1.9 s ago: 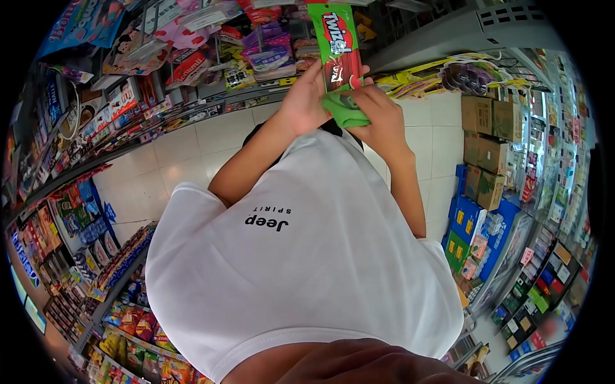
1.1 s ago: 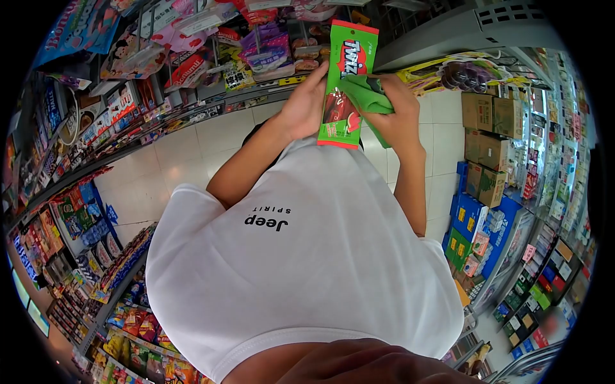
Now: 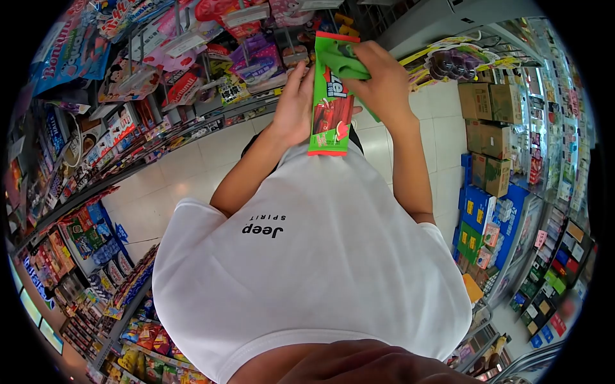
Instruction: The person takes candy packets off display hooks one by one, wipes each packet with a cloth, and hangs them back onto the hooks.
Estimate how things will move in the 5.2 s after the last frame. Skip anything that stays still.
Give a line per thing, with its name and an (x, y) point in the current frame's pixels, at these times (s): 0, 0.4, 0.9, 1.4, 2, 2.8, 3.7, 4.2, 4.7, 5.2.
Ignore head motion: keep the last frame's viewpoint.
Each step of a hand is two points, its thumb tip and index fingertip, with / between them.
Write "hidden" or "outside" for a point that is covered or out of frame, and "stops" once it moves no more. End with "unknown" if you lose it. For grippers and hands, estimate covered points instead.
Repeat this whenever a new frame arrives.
green cleaning cloth: (345, 61) (329, 72) (348, 55) (347, 111) (358, 113) (325, 142) (336, 90) (351, 73) (356, 104) (362, 118)
green Twizel candy packet: (332, 94) (331, 102) (333, 100) (326, 96) (326, 86) (322, 89) (336, 97) (334, 90) (337, 69) (344, 28)
left hand: (301, 62)/(339, 62) (303, 66)/(341, 65) (308, 69)/(344, 67) (314, 73)/(328, 65) (321, 68)/(338, 64) (304, 63)/(340, 63) (320, 76)/(351, 81) (318, 75)/(350, 76) (340, 64)/(340, 58) (352, 29)/(343, 23)
right hand: (345, 77)/(349, 50) (336, 78)/(327, 50) (349, 66)/(355, 42) (342, 93)/(341, 88) (361, 80)/(325, 79) (332, 142)/(322, 127) (343, 92)/(333, 73) (352, 78)/(353, 57) (356, 86)/(354, 77) (358, 110)/(362, 99)

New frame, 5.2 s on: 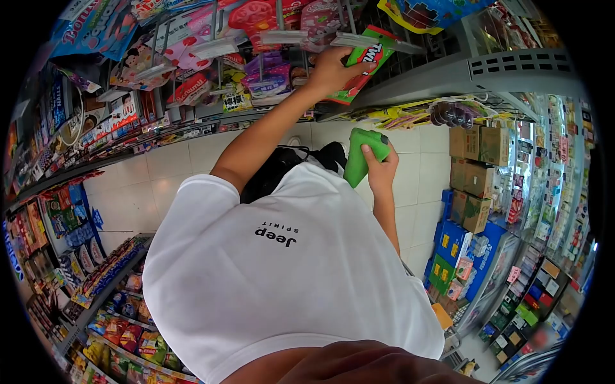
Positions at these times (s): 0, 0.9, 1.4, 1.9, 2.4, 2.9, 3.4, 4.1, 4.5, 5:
green cleaning cloth: (363, 154) (359, 151) (360, 151) (356, 153) (343, 148) (322, 159) (337, 198) (344, 219) (262, 204) (246, 216)
green Twizel candy packet: (363, 65) (375, 63) (375, 50) (379, 37) (371, 40) stops
left hand: (372, 68)/(363, 59) (387, 62)/(377, 54) (379, 44)/(374, 40) (365, 58)/(358, 45) (284, 99)/(285, 92) (232, 132)/(233, 126) (208, 163)/(209, 159) (204, 159)/(200, 153) (190, 140)/(181, 130) (208, 100)/(197, 86)
right hand: (361, 145)/(366, 135) (357, 143)/(361, 134) (357, 144)/(361, 135) (354, 146)/(358, 136) (339, 141)/(343, 132) (316, 154)/(320, 145) (336, 190)/(338, 181) (348, 206)/(348, 201) (254, 191)/(261, 186) (244, 204)/(249, 202)

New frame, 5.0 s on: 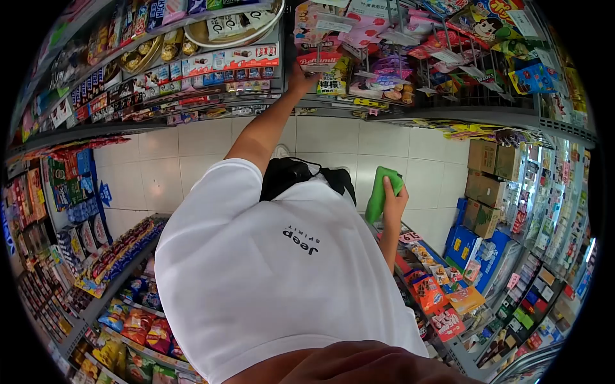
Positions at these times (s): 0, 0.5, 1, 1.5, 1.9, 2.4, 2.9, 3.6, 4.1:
green cleaning cloth: (382, 190) (374, 196) (398, 162) (405, 137) (394, 136) (409, 138) (411, 145) (409, 151) (398, 157)
red and white Bonumil gummy bag: (318, 63) (318, 69) (305, 105) (306, 109) (363, 117) (385, 129) (400, 128) (391, 136) (400, 141)
left hand: (322, 76)/(306, 59) (318, 84)/(314, 81) (303, 113)/(298, 114) (299, 126)/(292, 117) (344, 114)/(352, 109) (374, 123)/(380, 123) (397, 120)/(404, 128) (378, 120)/(400, 125) (381, 125)/(401, 131)
right hand: (385, 178)/(385, 178) (383, 184)/(381, 185) (400, 147)/(398, 147) (407, 122)/(403, 122) (396, 119)/(391, 119) (408, 133)/(413, 125) (405, 143)/(413, 136) (401, 149)/(412, 138) (399, 151)/(407, 144)

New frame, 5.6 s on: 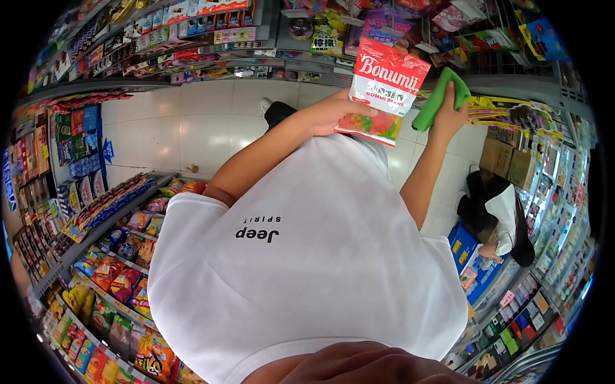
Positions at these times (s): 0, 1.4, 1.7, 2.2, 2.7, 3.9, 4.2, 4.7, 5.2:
green cleaning cloth: (441, 96) (423, 81) (410, 75) (376, 80) (387, 90) (391, 94) (407, 89) (405, 111) (388, 102)
red and white Bonumil gummy bag: (382, 92) (375, 81) (368, 82) (365, 72) (364, 75) (364, 78) (362, 78) (371, 74) (361, 75)
left hand: (377, 112)/(385, 98) (368, 73)/(390, 73) (348, 53)/(394, 65) (340, 62)/(372, 66) (340, 63)/(376, 64) (339, 68)/(371, 68) (347, 66)/(377, 64) (365, 60)/(382, 61) (358, 68)/(359, 67)
right hand: (451, 82)/(450, 82) (415, 77)/(429, 70) (403, 77)/(418, 55) (373, 89)/(381, 60) (385, 93)/(394, 70) (386, 95)/(398, 79) (403, 86)/(415, 74) (423, 88)/(410, 77) (400, 88)/(388, 83)

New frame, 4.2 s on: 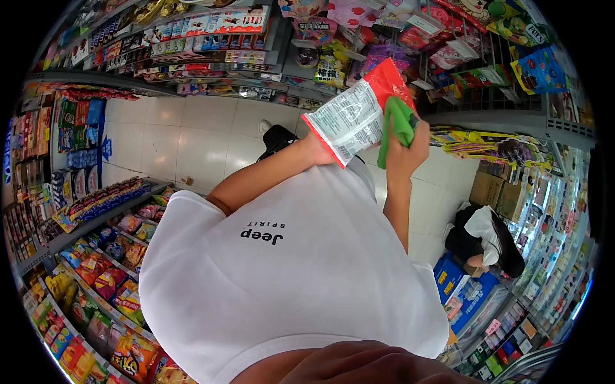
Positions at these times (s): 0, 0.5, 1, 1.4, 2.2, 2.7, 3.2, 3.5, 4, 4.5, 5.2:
green cleaning cloth: (398, 125) (395, 145) (381, 135) (393, 161) (390, 165) (389, 166) (387, 165) (387, 164) (386, 160) (382, 166) (384, 179)
red and white Bonumil gummy bag: (357, 112) (367, 109) (359, 107) (336, 77) (339, 65) (343, 57) (340, 60) (341, 59) (341, 58) (339, 48) (351, 36)
left hand: (345, 101)/(373, 101) (362, 97)/(377, 98) (356, 102)/(357, 101) (335, 79)/(334, 74) (337, 70)/(336, 66) (340, 63)/(338, 59) (338, 66)/(337, 61) (339, 64)/(338, 60) (344, 54)/(342, 59) (349, 46)/(339, 59) (343, 38)/(342, 38)
right hand: (394, 122)/(406, 111) (413, 124)/(401, 113) (392, 123)/(382, 118) (404, 148)/(399, 143) (402, 154)/(397, 151) (400, 154)/(394, 151) (399, 153)/(393, 152) (399, 152)/(392, 151) (394, 148)/(388, 148) (390, 153)/(386, 153) (393, 167)/(389, 167)

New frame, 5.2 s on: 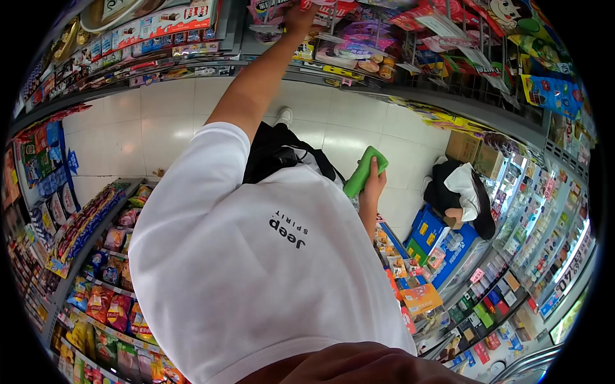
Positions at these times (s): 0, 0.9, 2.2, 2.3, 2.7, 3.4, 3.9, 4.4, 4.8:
green cleaning cloth: (365, 170) (379, 156) (371, 129) (369, 124) (335, 97) (353, 108) (325, 117) (344, 113) (348, 130)
pink candy pouch with checkered edge: (271, 10) (279, 11) (227, 107) (227, 112) (311, 131) (335, 161) stops
left hand: (312, 9)/(310, 10) (273, 16)/outside (209, 101)/(222, 94) (205, 103)/(222, 93) (272, 94)/(306, 89) (276, 103)/(330, 104) (289, 113)/(329, 115) (276, 109)/(322, 107) (278, 105)/(326, 105)
right hand: (375, 158)/(370, 156) (389, 146)/(384, 144) (382, 118)/(371, 114) (380, 111)/(372, 106) (332, 109)/(347, 88) (342, 122)/(360, 95) (329, 125)/(342, 96) (340, 125)/(353, 100) (352, 132)/(365, 112)

